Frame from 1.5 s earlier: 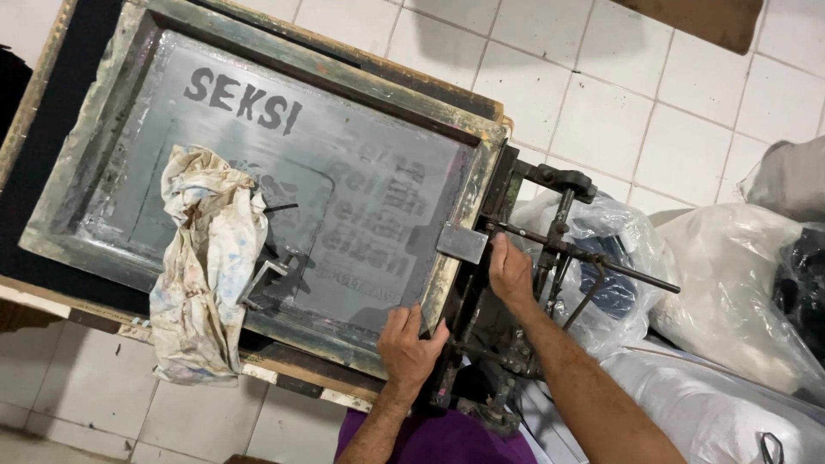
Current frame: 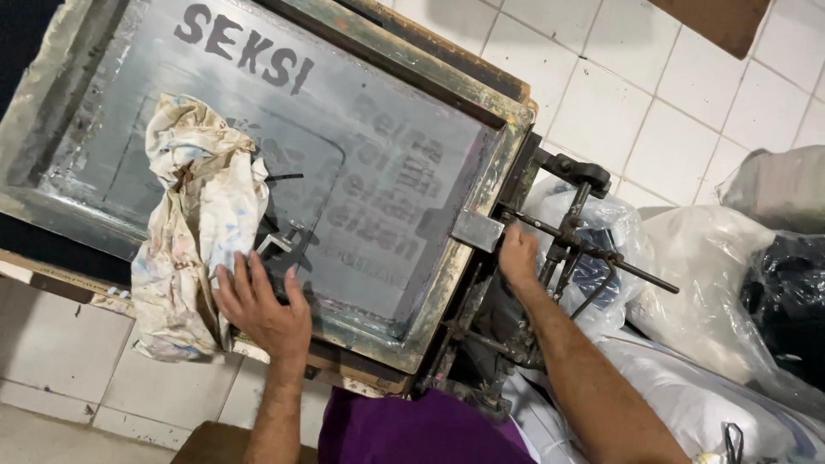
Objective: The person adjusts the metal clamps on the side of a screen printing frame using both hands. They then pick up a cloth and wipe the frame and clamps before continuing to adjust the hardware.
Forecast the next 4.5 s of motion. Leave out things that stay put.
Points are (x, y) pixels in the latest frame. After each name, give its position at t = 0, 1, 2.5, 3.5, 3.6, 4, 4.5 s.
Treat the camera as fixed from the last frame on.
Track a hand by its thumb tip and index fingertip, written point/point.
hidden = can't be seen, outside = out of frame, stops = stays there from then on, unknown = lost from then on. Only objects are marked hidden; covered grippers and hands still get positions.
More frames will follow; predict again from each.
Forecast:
square metal clamp: (272, 247) (485, 311) (451, 293) (445, 303) (446, 303) (444, 303) (442, 298)
left hand: (291, 266)/(253, 252) (432, 352)/(411, 309) (442, 304)/(432, 287) (433, 302)/(426, 285) (433, 304)/(425, 286) (430, 299)/(428, 288) (429, 295)/(425, 285)
right hand: (515, 227)/(505, 244) (485, 342)/(487, 300) (489, 298)/(475, 293) (475, 326)/(484, 301) (487, 309)/(477, 296) (479, 323)/(482, 302) (485, 310)/(480, 291)

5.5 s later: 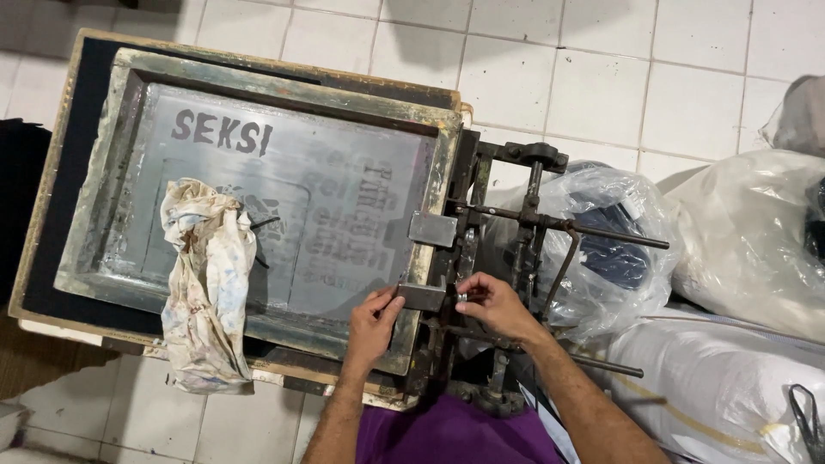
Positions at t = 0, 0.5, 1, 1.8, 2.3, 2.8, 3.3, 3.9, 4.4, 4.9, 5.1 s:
stained white cloth: (206, 281) (206, 281) (206, 281) (206, 281) (206, 281) (206, 281) (206, 281) (206, 281) (207, 276) (152, 328) (73, 380)
left hand: (399, 298)/(398, 288) (399, 290)/(387, 280) (423, 314)/(390, 279) (423, 308)/(392, 277) (424, 306)/(394, 277) (423, 309)/(394, 278) (374, 307)/(352, 291) (246, 322)/(224, 314) (215, 304)/(161, 312) (86, 384)/(82, 386) (19, 445)/(10, 451)
right hand: (455, 306)/(459, 289) (453, 309)/(459, 284) (459, 290)/(459, 286) (457, 290)/(453, 282) (456, 272)/(463, 300) (455, 269)/(458, 293) (451, 279)/(457, 296) (456, 274)/(459, 293) (471, 273)/(471, 293) (463, 230)/(464, 228) (474, 219)/(480, 245)

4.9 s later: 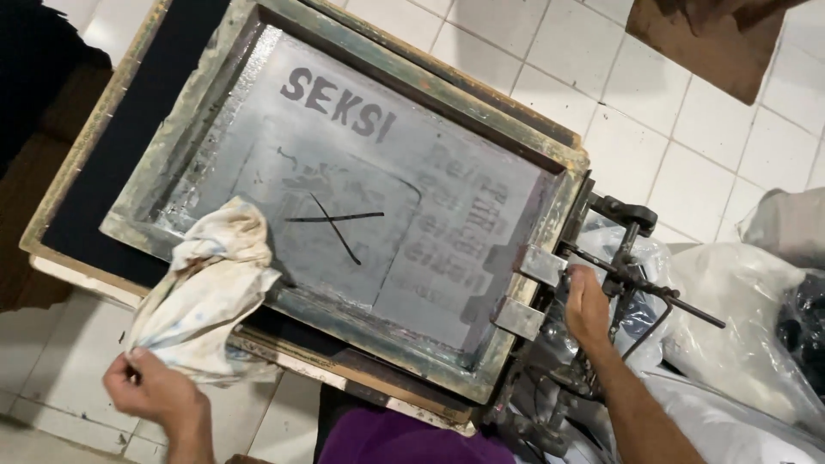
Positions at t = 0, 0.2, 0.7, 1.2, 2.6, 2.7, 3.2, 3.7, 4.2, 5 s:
stained white cloth: (206, 296) (142, 351) (230, 447) outside outside outside outside outside outside outside
left hand: (137, 353)/(131, 354) (93, 427)/(76, 432) outside outside outside outside outside outside outside outside
right hand: (580, 274)/(569, 268) (578, 262)/(572, 287) (573, 262)/(561, 287) (567, 258)/(559, 279) (525, 458)/(501, 439) outside (570, 369)/(550, 365) outside/(608, 405) outside outside

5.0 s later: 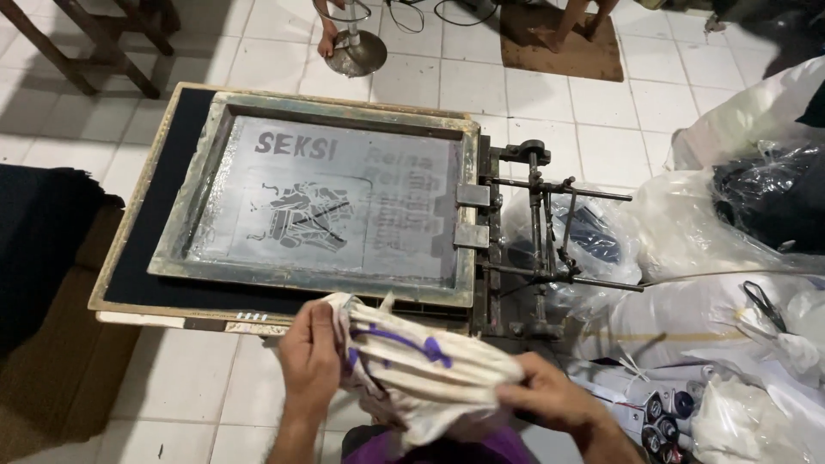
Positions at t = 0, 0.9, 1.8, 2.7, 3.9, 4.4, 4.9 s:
stained white cloth: (419, 371) (532, 261) (532, 266) (537, 269) stops
left hand: (324, 306)/(343, 328) (367, 338)/(362, 336) (352, 343)/(359, 341) (347, 404)/(358, 399) unknown
right hand: (497, 395)/(476, 390) (516, 246)/(514, 241) (508, 246)/(506, 243) (498, 253)/(490, 253) (507, 188)/(503, 208) (504, 183)/(493, 198) (497, 223)/(506, 242)

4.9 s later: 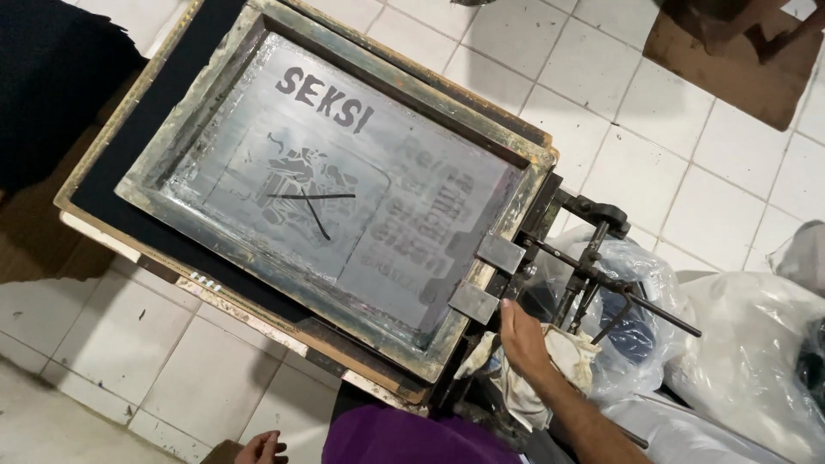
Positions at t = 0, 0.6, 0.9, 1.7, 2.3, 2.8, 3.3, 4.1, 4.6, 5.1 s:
left hand: (275, 431)/(281, 433) (290, 414)/(297, 418) (263, 406)/(270, 408) (277, 320)/(267, 342) (276, 317)/(264, 340) (276, 318)/(264, 339) (271, 329)/(267, 341) unknown
right hand: (505, 303)/(504, 328) (505, 302)/(500, 319) (506, 296)/(511, 327) (538, 269)/(535, 271) (539, 253)/(532, 278) (547, 255)/(539, 277) (665, 426)/(673, 428) unknown

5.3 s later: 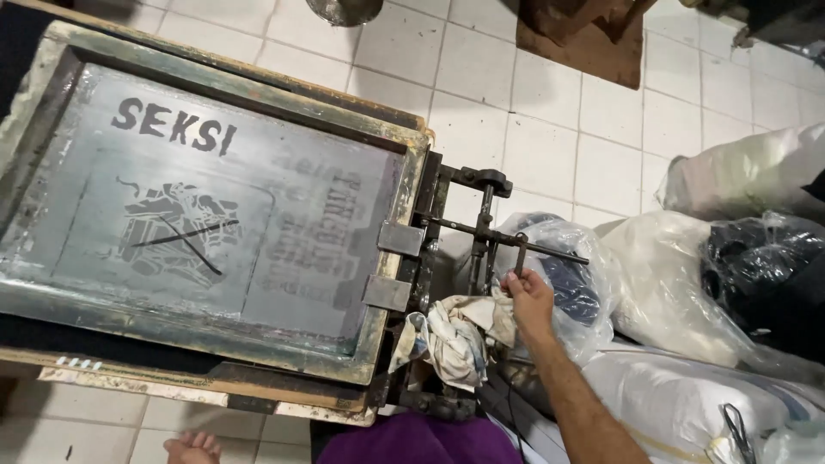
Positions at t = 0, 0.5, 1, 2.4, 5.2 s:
stained white cloth: (454, 335) (454, 335) (428, 381) (395, 456) (447, 432)
metal spring with cord: (520, 264) (563, 280) (639, 359) (640, 392) hidden
left hand: (163, 442)/(195, 428) (476, 382)/(458, 337) (386, 412)/(382, 395) outside (531, 433)/outside
right hand: (510, 278)/(506, 276) (546, 294)/(538, 296) (610, 347)/(603, 352) (641, 377)/(643, 378) unknown

